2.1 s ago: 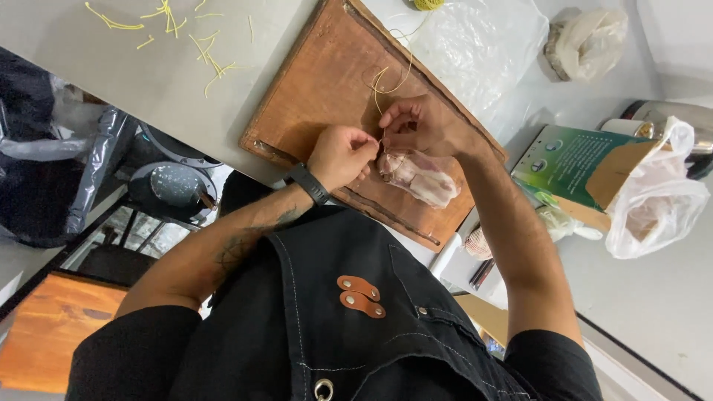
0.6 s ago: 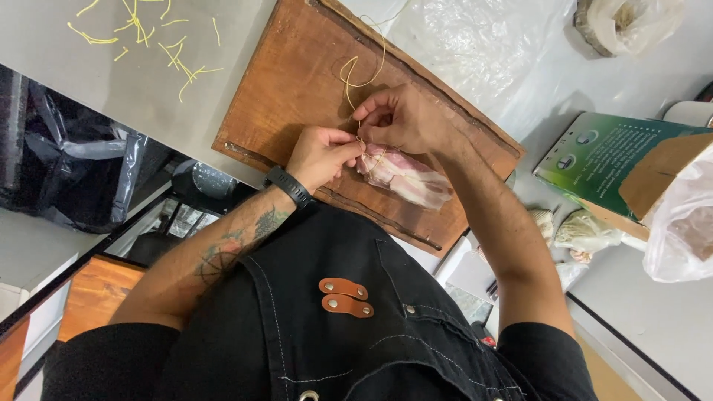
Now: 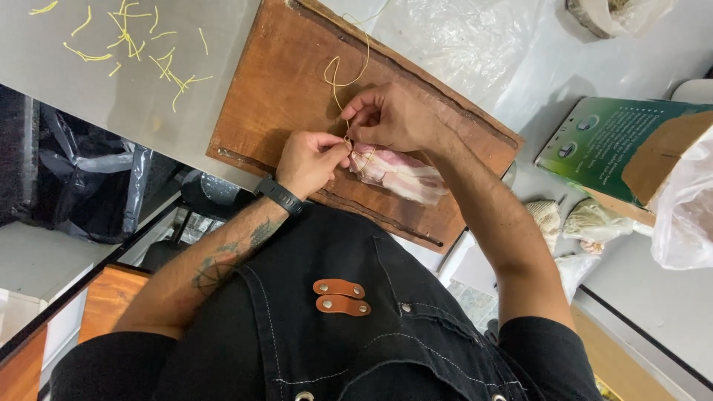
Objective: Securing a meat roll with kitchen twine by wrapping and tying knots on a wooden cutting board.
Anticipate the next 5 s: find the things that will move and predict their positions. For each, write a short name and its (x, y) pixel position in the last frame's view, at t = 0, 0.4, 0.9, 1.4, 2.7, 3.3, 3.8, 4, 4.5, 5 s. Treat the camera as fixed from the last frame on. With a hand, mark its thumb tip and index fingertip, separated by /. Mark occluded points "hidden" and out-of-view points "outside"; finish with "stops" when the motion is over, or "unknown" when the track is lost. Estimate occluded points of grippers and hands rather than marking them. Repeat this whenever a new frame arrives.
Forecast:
left hand: (349, 151)/(353, 151) (349, 150)/(350, 149) (350, 144)/(344, 144) (347, 147)/(347, 142) (339, 165)/(333, 168) (401, 114)/(423, 74) (386, 50)/(372, 51) (386, 49)/(371, 48) (353, 177)/(394, 131) (368, 192)/(380, 136)
right hand: (349, 140)/(337, 124) (348, 146)/(337, 124) (348, 142)/(336, 124) (349, 140)/(338, 122) (372, 121)/(361, 124) (393, 120)/(421, 122) (463, 151)/(464, 154) (474, 165)/(476, 163) (463, 155)/(457, 147) (469, 176)/(467, 147)

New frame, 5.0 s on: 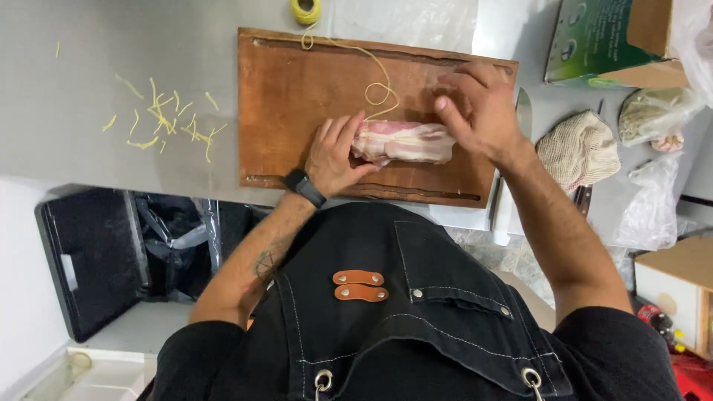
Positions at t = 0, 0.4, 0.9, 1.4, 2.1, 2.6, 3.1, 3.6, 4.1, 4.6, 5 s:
bacon-wrapped meat roll: (401, 141) (399, 141) (399, 142) (404, 145) (404, 145) (404, 145) (404, 145) (404, 144) (418, 138) (420, 145) (404, 140)
ball of yellow twine: (305, 9) (305, 9) (305, 9) (305, 9) outside (492, 76) (585, 195) (532, 242) (436, 267) (383, 257) (337, 216)
left hand: (378, 170)/(362, 113) (361, 158)/(369, 107) (364, 157)/(372, 112) (330, 145)/(330, 110) (287, 90)/(287, 72) (383, 108)/(387, 96) (405, 116)/(405, 114) (452, 166)/(468, 138) (445, 164)/(466, 134) (456, 173)/(473, 141) (416, 178)/(409, 168)
right hand: (441, 103)/(439, 85) (389, 168)/(381, 123) (380, 169)/(376, 120) (386, 96)/(395, 68) outside (591, 31)/(587, 17) (568, 205)/(593, 187) (523, 248)/(537, 239) (438, 269)/(446, 254) (379, 263)/(394, 248) (329, 229)/(348, 201)

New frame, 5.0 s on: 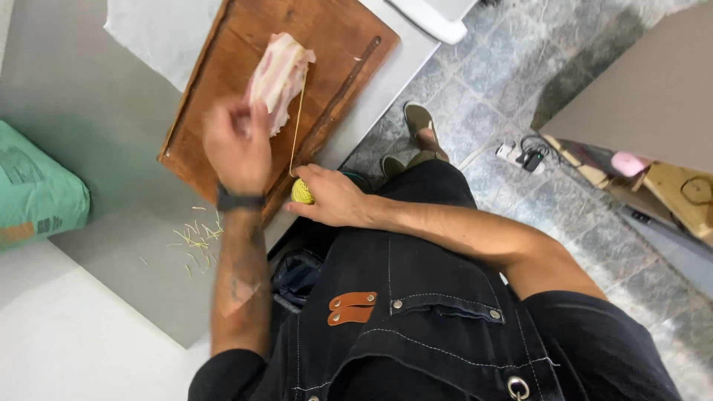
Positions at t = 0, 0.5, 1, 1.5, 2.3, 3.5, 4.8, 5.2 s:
ball of yellow twine: (302, 192) (265, 188) (200, 201) hidden hidden (166, 154) stops
left hand: (261, 104)/(251, 106) (266, 175)/(262, 171) (183, 192)/(185, 189) unknown
right hand: (285, 208)/(292, 173) (275, 214)/(265, 172) (250, 115)/(242, 110) (200, 146)/(208, 150) (234, 151)/(238, 143) (234, 156)/(237, 152) (232, 165)/(235, 164) (231, 156)/(235, 157)

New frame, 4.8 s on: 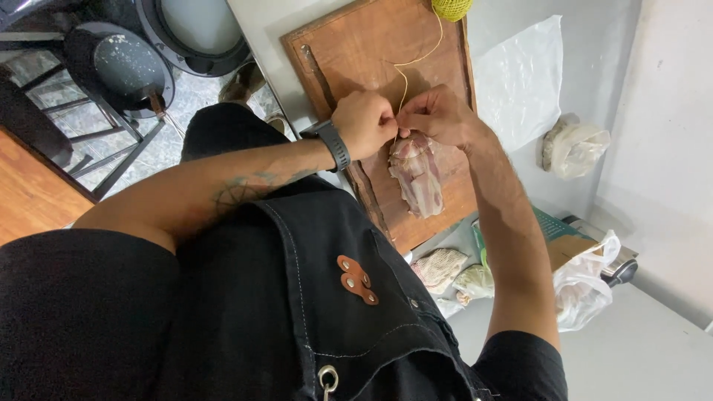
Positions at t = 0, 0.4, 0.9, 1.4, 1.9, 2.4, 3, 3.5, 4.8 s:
left hand: (396, 126)/(388, 132) (407, 136)/(391, 136) (403, 136)/(386, 139) (386, 155)/(382, 148) (392, 140)/(381, 137) (404, 128)/(399, 124) (400, 134)/(408, 104) (403, 134)/(399, 136) (404, 135)/(388, 147)
right hand: (397, 124)/(395, 125) (403, 125)/(399, 127) (410, 128)/(405, 129) (425, 128)/(420, 130) (412, 122)/(409, 123) (406, 133)/(403, 125) (400, 138)/(401, 129) (401, 136)/(418, 114) (403, 136)/(411, 122)

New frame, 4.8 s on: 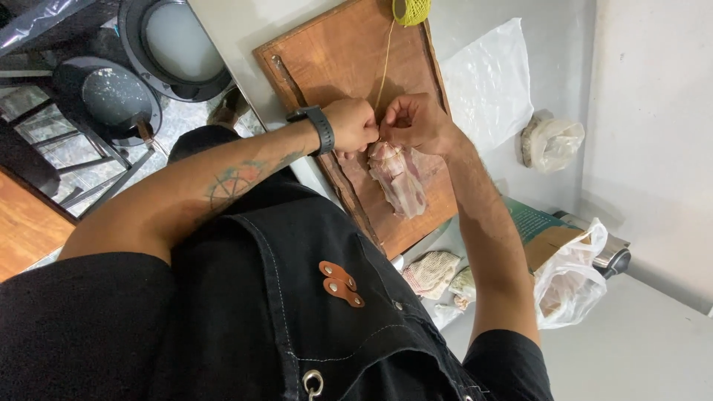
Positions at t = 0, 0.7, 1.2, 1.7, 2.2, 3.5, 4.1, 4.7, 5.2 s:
bacon-wrapped meat roll: (397, 178) (397, 178) (397, 178) (397, 178) (397, 178) (397, 178) (397, 178) (397, 178) (423, 209)
left hand: (379, 137)/(363, 150) (373, 136)/(366, 128) (381, 145)/(380, 134) (388, 138)/(383, 130) (376, 148)/(375, 139) (369, 142)/(364, 146) (376, 147)/(362, 150) (335, 144)/(346, 141) (456, 234)/(454, 226)
right hand: (378, 138)/(384, 124) (380, 127)/(379, 112) (392, 143)/(387, 130) (361, 154)/(355, 135) (389, 146)/(392, 131) (387, 127)/(386, 131) (389, 126)/(390, 124) (468, 202)/(474, 195) (417, 239)/(414, 229)

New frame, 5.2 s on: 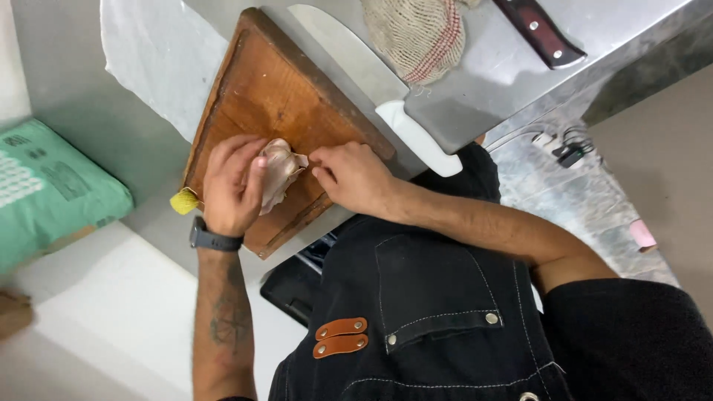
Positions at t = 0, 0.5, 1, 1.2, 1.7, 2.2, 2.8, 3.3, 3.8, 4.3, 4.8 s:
bacon-wrapped meat roll: (275, 175) (282, 170) (274, 175) (273, 176) (275, 175) (286, 168) (277, 177) (272, 184) (262, 192) (278, 166) (278, 166)
left hand: (261, 159)/(264, 145) (300, 157)/(297, 141) (296, 178)/(295, 145) (296, 177)/(292, 145) (306, 182)/(294, 143) (297, 171)/(291, 148) (279, 185)/(259, 146) (292, 187)/(266, 166) (257, 221)/(223, 202) (269, 214)/(278, 203) (258, 217)/(267, 220)
right hand: (315, 170)/(311, 165) (317, 161)/(321, 166) (309, 157)/(311, 164) (309, 160)/(313, 169) (302, 161)/(309, 172) (308, 170)/(316, 173) (300, 164)/(313, 166) (301, 171)/(310, 185) (306, 173)/(306, 179) (306, 173)/(312, 172) (297, 180)/(299, 193)

